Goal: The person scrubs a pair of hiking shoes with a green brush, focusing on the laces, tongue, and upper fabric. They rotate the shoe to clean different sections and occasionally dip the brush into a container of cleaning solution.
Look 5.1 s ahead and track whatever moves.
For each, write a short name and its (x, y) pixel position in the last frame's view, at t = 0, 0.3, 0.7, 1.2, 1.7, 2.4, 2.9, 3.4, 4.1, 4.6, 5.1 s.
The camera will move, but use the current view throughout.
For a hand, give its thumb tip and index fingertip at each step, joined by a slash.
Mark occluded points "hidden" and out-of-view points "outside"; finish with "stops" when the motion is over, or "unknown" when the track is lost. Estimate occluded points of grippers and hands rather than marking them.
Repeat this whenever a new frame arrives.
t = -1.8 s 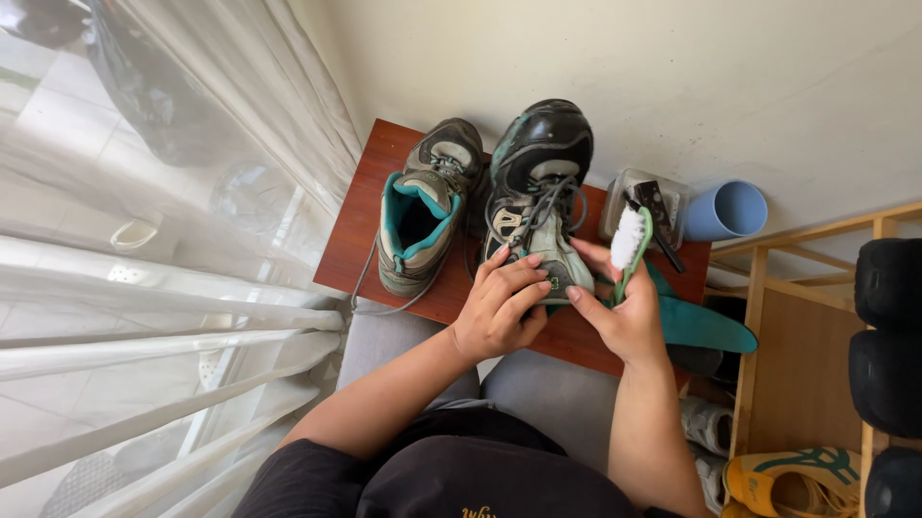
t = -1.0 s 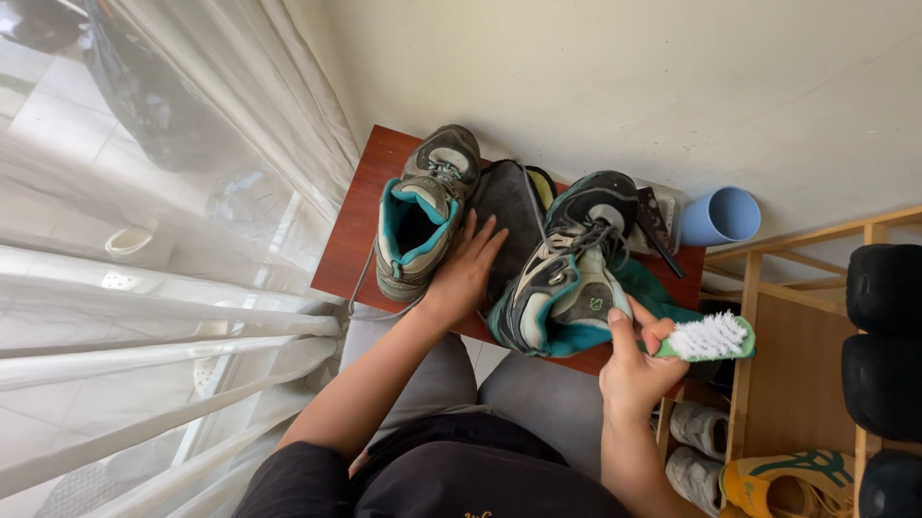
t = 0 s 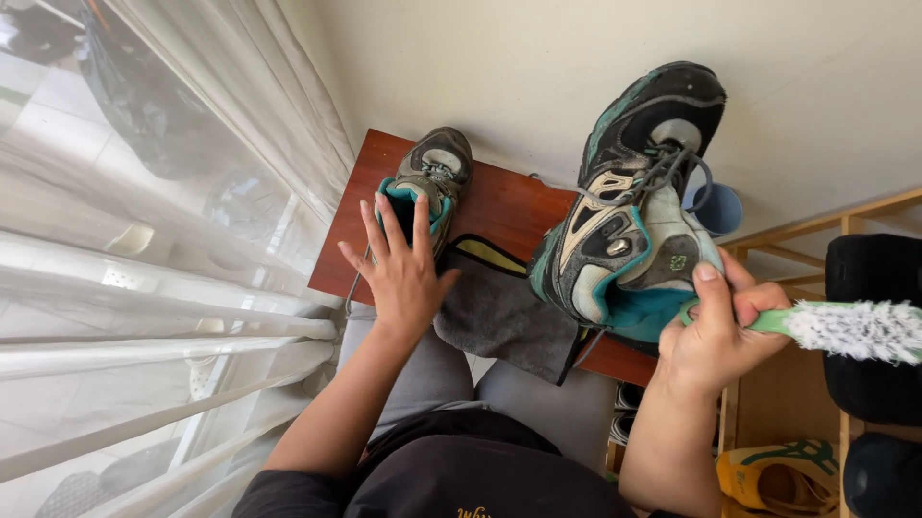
green scrub brush: (836, 328) (780, 299) (749, 308) (626, 312) (596, 298) (655, 222) (620, 226) (629, 215) (646, 212) (635, 197) (579, 229)
black-toed hiking shoe with teal lining: (634, 209) (599, 199) (587, 201) (538, 242) (541, 245) (548, 225) (545, 226) (545, 220) (549, 236) (546, 219) (545, 216)
gray hiking shoe with teal lining: (426, 190) (429, 172) (480, 171) (475, 168) (475, 165) (461, 163) stops
left hand: (455, 270)/(424, 199) (405, 215)/(411, 202) (458, 205)/(456, 194) (454, 199)/(459, 177) (446, 191)/(465, 162) (550, 314)/(566, 255) (558, 311)/(551, 269) (563, 310)/(549, 271) (574, 270)/(550, 189) (573, 300)/(582, 244) (560, 318)/(564, 256)
right hand: (706, 273)/(738, 319) (662, 254)/(701, 304) (648, 259)/(672, 308) (576, 285)/(576, 287) (565, 279)/(568, 270) (643, 238)/(664, 238) (637, 237)/(640, 238) (645, 229)/(643, 228) (663, 231)/(666, 219) (650, 213)/(649, 206) (588, 233)/(588, 220)

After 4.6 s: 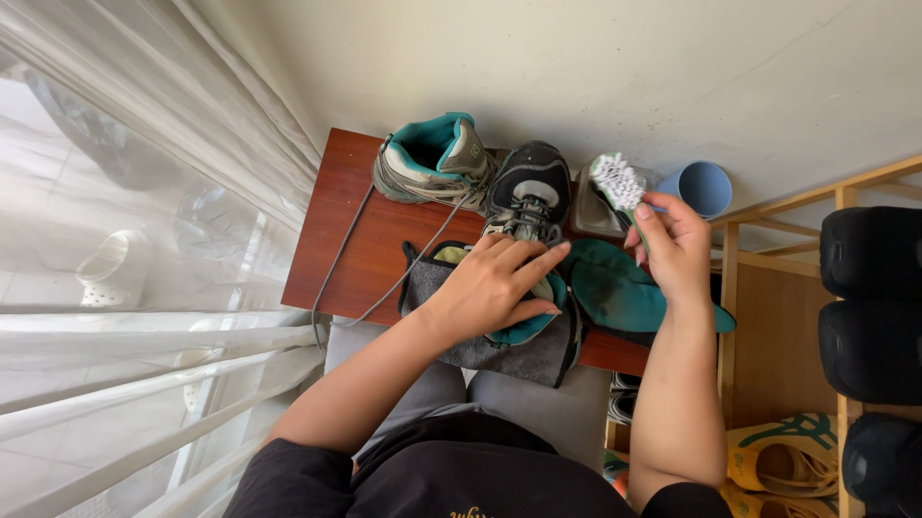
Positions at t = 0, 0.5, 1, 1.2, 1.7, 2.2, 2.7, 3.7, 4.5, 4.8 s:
green scrub brush: (622, 189) (563, 230) (564, 214) (568, 201) (555, 208) (560, 210) (569, 196) (562, 202) (553, 238) (550, 233)
left hand: (561, 308)/(567, 248) (548, 326)/(548, 261) (537, 324)/(552, 261) (538, 325)/(553, 261) (539, 324)/(555, 267) (540, 320)/(558, 267) (541, 319)/(558, 265) (538, 319)/(556, 268) (537, 325)/(553, 272) (537, 330)/(550, 273)
right hand: (639, 206)/(638, 197) (572, 234)/(573, 220) (565, 209)/(603, 209) (560, 191)/(599, 189) (544, 201)/(577, 191) (549, 205)/(588, 199) (571, 185)/(613, 197) (559, 199)/(612, 225) (548, 233)/(603, 255) (545, 225)/(600, 251)

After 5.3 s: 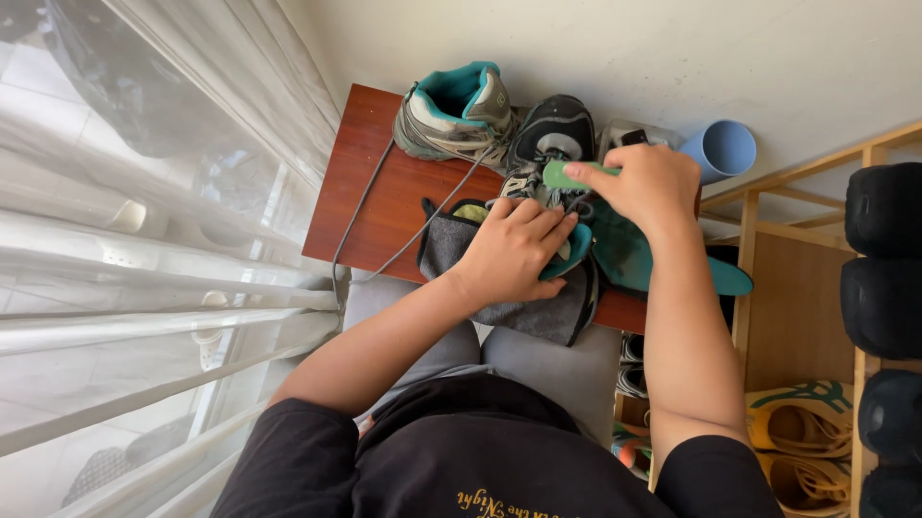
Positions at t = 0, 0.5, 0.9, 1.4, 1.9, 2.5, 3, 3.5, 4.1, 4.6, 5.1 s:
green scrub brush: (572, 174) (567, 174) (568, 179) (571, 173) (571, 174) (572, 175) (575, 176) (594, 152) (577, 163) (589, 148) (585, 147)
right hand: (574, 166)/(616, 193) (570, 165)/(608, 199) (566, 168)/(623, 196) (571, 166)/(607, 193) (570, 165)/(603, 192) (572, 167)/(608, 197) (573, 174)/(603, 180) (585, 148)/(621, 153) (554, 173)/(599, 156) (561, 160)/(608, 129) (558, 156)/(605, 132)

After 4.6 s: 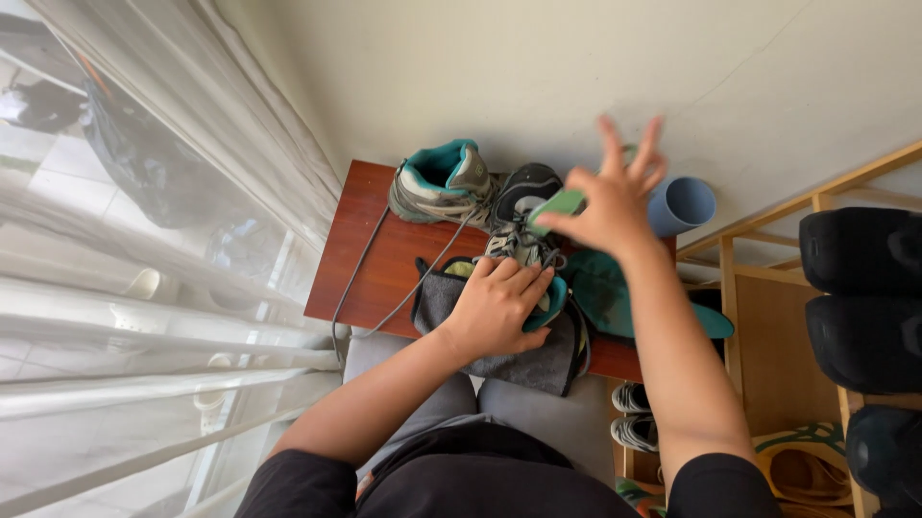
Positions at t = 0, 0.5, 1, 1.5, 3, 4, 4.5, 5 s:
green scrub brush: (558, 209) (555, 208) (541, 215) (558, 201) (555, 237) (545, 229) (568, 199) (548, 217)
right hand: (534, 220)/(573, 192) (531, 217)/(572, 194) (518, 227)/(556, 201) (535, 208)/(579, 192) (535, 242)/(570, 234) (522, 241)/(554, 230) (545, 207)/(585, 190) (524, 229)/(560, 207)

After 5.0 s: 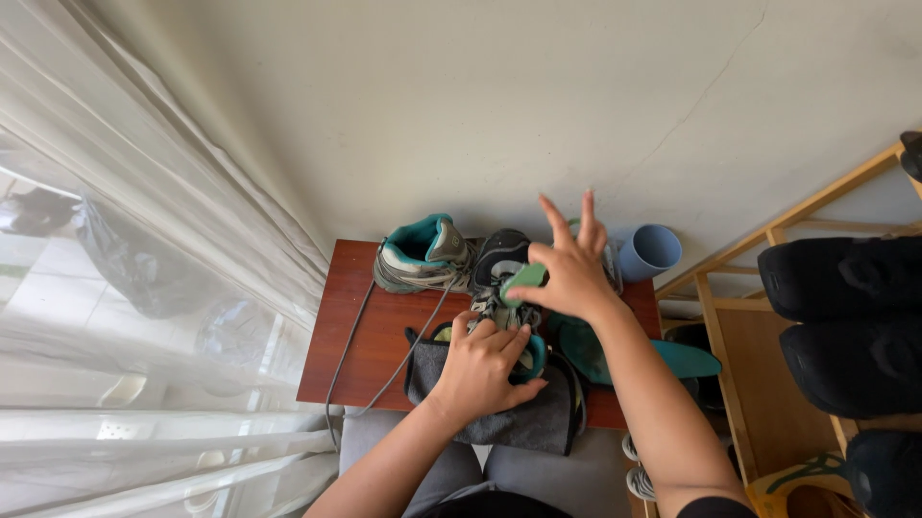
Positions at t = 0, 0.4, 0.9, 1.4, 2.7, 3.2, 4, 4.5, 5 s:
green scrub brush: (526, 281) (539, 253) (529, 276) (526, 279) (577, 273) (577, 268) (532, 296) stops
black-toed hiking shoe with teal lining: (500, 302) (505, 302) (504, 302) (501, 305) (509, 324) stops
left hand: (540, 377)/(528, 329) (539, 378)/(529, 329) (541, 380)/(529, 330) (543, 382)/(530, 330) (494, 241)/(511, 223) (485, 290)/(479, 245) (489, 224)/(518, 218) (515, 242)/(516, 219) (513, 237)/(519, 220)
right hand: (505, 295)/(536, 270) (518, 258)/(557, 242) (509, 289)/(541, 266) (504, 290)/(537, 266) (580, 281)/(593, 272) (594, 277)/(588, 276) (533, 299)/(534, 282) (521, 292)/(528, 275) (521, 298)/(530, 285)

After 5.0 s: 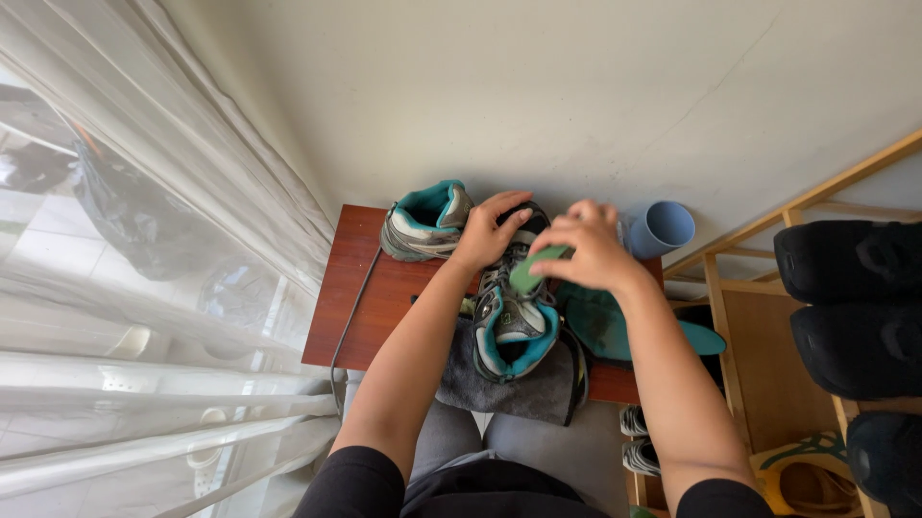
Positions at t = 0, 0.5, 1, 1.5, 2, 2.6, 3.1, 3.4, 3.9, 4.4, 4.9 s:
green scrub brush: (537, 265) (548, 234) (542, 258) (547, 244) (538, 268) (544, 246) (531, 287) (532, 272) (531, 266) (538, 249) (535, 279)
right hand: (531, 268)/(539, 256) (544, 237)/(567, 223) (537, 266)/(560, 249) (541, 243)/(568, 240) (538, 261)/(562, 275) (542, 239)/(570, 259) (530, 280)/(560, 290) (527, 269)/(556, 278) (524, 261)/(550, 272) (538, 237)/(562, 253) (530, 270)/(555, 280)

